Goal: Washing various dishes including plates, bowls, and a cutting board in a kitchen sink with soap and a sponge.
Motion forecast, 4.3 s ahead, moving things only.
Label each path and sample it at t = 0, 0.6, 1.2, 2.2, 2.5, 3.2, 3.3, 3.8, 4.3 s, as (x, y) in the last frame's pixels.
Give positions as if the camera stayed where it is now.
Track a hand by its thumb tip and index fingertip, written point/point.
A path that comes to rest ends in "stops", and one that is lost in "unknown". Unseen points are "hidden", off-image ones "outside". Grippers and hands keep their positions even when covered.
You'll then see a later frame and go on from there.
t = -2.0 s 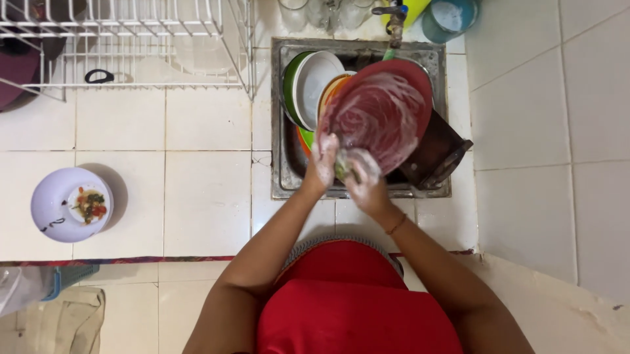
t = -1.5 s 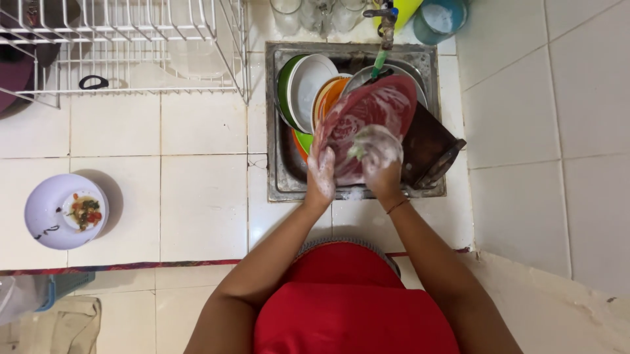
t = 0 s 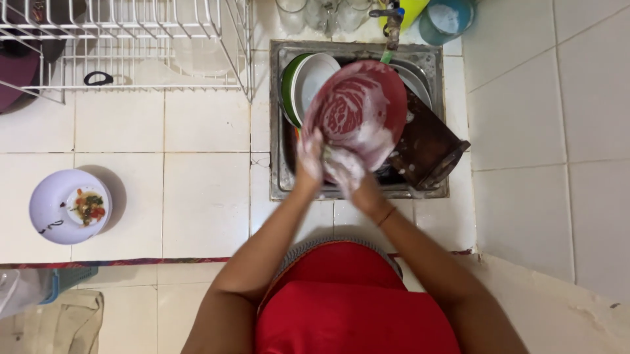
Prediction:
dark red plastic bowl: (356, 116) (351, 128) (348, 123) (368, 129) (368, 145) (377, 167) (367, 161) (366, 128) (373, 134)
green soapy sponge: (337, 160) (351, 152) (322, 158) (338, 144) (387, 129) (340, 124) (360, 98) (342, 166) (365, 180)
left hand: (321, 129)/(311, 107) (319, 139)/(308, 114) (332, 147)/(298, 118) (320, 133)/(324, 135) (336, 155)/(332, 140) (335, 167)/(339, 164) (330, 164)/(330, 155) (328, 132)/(322, 117) (334, 128)/(323, 117)
right hand: (344, 162)/(333, 148) (349, 164)/(339, 152) (329, 174)/(325, 160) (336, 156)/(335, 143) (378, 146)/(376, 130) (376, 120)/(379, 100) (373, 118)/(370, 101) (346, 170)/(344, 155) (363, 196)/(356, 164)

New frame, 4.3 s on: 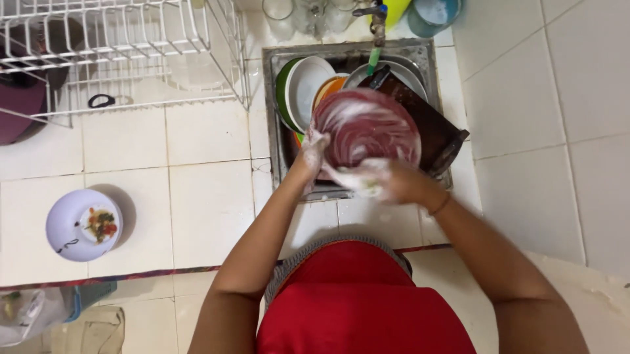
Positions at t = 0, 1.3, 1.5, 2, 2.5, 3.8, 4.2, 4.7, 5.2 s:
dark red plastic bowl: (366, 135) (366, 145) (355, 122) (369, 148) (373, 160) (376, 165) (373, 166) (330, 131) (340, 135)
green soapy sponge: (362, 181) (366, 142) (380, 189) (371, 156) (402, 128) (398, 121) (405, 116) (392, 130) (349, 158)
left hand: (327, 132)/(316, 123) (341, 123)/(352, 135) (303, 120)/(311, 112) (359, 159)/(365, 140) (356, 161)/(366, 147) (357, 185)/(365, 157) (350, 194)/(361, 159) (291, 139)/(306, 129) (302, 134)/(314, 127)
right hand: (361, 197)/(352, 166) (351, 147)/(349, 132) (380, 154)/(382, 142) (380, 117)/(385, 111) (399, 102)/(400, 105) (383, 124)/(383, 117) (395, 111)/(392, 105) (398, 117)/(385, 113) (344, 159)/(340, 142)

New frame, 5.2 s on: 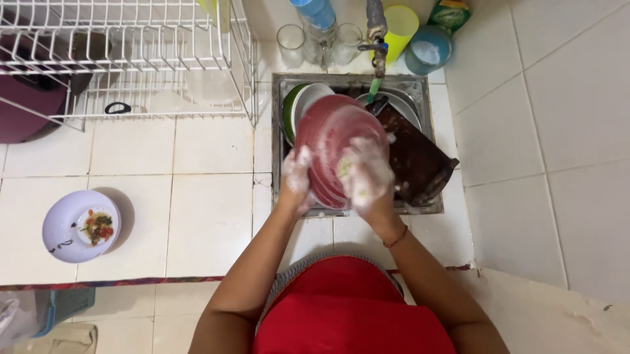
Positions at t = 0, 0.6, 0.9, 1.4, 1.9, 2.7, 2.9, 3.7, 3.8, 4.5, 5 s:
dark red plastic bowl: (340, 149) (347, 145) (347, 156) (349, 147) (369, 178) (346, 148) (355, 154) (359, 178) (354, 183) (330, 190) (308, 183)
green soapy sponge: (348, 168) (400, 147) (352, 163) (333, 171) (380, 137) (397, 154) (354, 155) (409, 145) (409, 171) (324, 219) (297, 208)
left hand: (305, 145)/(316, 141) (305, 137)/(319, 134) (312, 139)/(326, 138) (308, 134)/(334, 136) (345, 154)/(349, 156) (298, 136)/(317, 138) (322, 143)/(336, 137) (324, 150)/(321, 161) (315, 147)/(311, 158) (292, 191)/(292, 169) (271, 196)/(268, 169)
right hand: (344, 169)/(341, 153) (377, 135)/(375, 125) (364, 156)/(362, 141) (332, 180)/(329, 170) (399, 129)/(398, 128) (393, 152)/(391, 150) (342, 170)/(336, 161) (410, 146)/(405, 131) (382, 179)/(375, 163) (318, 208)/(317, 211) (297, 213)/(295, 201)

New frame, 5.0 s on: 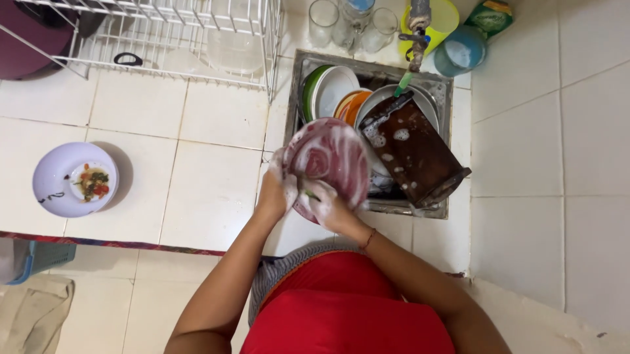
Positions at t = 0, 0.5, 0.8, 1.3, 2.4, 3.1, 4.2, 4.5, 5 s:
dark red plastic bowl: (327, 169) (355, 187) (333, 163) (260, 153) stops
green soapy sponge: (309, 192) (347, 133) (362, 130) (428, 153) (323, 124) (351, 134) (367, 151) (331, 151) (275, 178)
green bowl: (310, 91) (310, 91) (310, 91) (310, 91) (318, 86) (338, 49) (253, 155) stops
white bowl: (335, 93) (335, 93) (335, 93) (335, 93) (342, 90) (352, 92) (343, 109) (291, 120) (254, 153)
left hand: (287, 176)/(288, 147) (312, 176)/(321, 146) (290, 166)/(294, 140) (240, 144)/(216, 123) (307, 97)/(305, 95) (324, 69)/(327, 50) (293, 118)/(289, 110) (227, 120)/(249, 124) (228, 157)/(225, 158)
right hand: (308, 197)/(308, 184) (350, 142)/(342, 141) (364, 136)/(357, 119) (425, 156)/(429, 144) (320, 119)/(324, 121) (356, 106)/(351, 113) (375, 128)/(365, 115) (317, 135)/(314, 140) (263, 186)/(272, 179)

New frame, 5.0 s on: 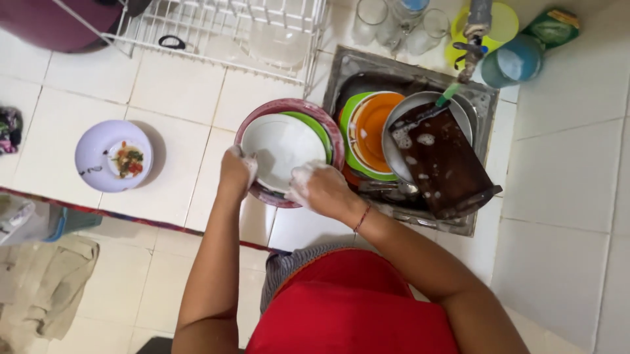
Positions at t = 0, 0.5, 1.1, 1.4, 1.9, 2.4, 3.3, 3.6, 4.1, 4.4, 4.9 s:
green soapy sponge: (301, 183) (449, 183) (463, 191) (456, 218) (468, 185) (391, 160) (407, 142) (399, 164) (416, 161) (418, 167) (451, 136)
white bowl: (282, 153) (297, 154) stops
dark brown cutting board: (441, 160) (441, 160) (433, 171) (423, 180) (435, 160) (398, 164) (406, 166) (405, 167) (413, 171) (425, 166) (399, 175)
left hand: (256, 153)/(252, 153) (335, 146)/(338, 138) (415, 224)/(420, 183) (408, 241)/(424, 203) (414, 203)/(416, 169) (363, 182)/(358, 148) (365, 140)/(376, 143) (365, 136)/(385, 143) (383, 187)/(381, 146) (390, 194)/(388, 157) (365, 194)/(355, 153)
right hand: (289, 190)/(298, 184) (454, 168)/(456, 168) (459, 176)/(474, 178) (444, 197)/(445, 200) (494, 178)/(470, 160) (404, 165)/(412, 152) (401, 148)/(402, 134) (396, 171)/(397, 158) (417, 154)/(420, 143) (416, 164)/(420, 161) (450, 148)/(457, 135)

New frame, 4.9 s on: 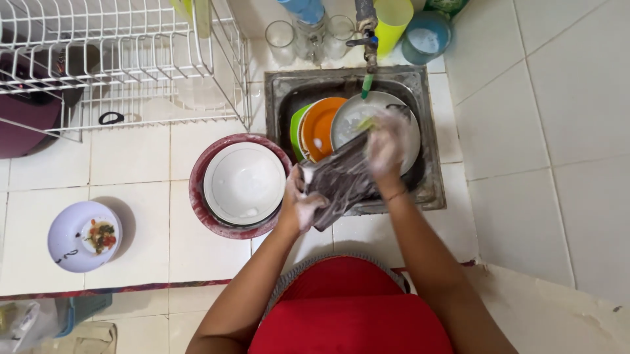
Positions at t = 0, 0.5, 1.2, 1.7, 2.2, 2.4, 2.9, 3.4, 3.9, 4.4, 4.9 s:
green soapy sponge: (370, 124) (395, 126) (393, 115) (418, 141) (348, 160) (329, 186) (350, 149) (354, 198) (387, 146) (381, 131) (348, 127)
dark brown cutting board: (346, 172) (341, 164) (345, 179) (346, 179) (339, 165) (338, 162) (340, 168) (335, 164) (338, 167) stops
left hand: (324, 199)/(305, 165) (306, 199)/(293, 167) (275, 207)/(290, 167) (282, 204)/(294, 167) (297, 194)/(297, 171) (299, 194)/(294, 168) (309, 169)/(308, 161) (304, 165)/(305, 163) (297, 179)/(308, 167) (304, 184)/(302, 184) (313, 188)/(307, 166)
right hand: (372, 134)/(374, 121) (377, 144)/(377, 133) (414, 111)/(401, 103) (426, 139)/(416, 132) (343, 171)/(353, 163) (334, 189)/(345, 180) (347, 155)/(350, 144) (352, 199)/(350, 190) (383, 151)/(382, 146) (371, 141)/(372, 134) (350, 128)/(350, 121)

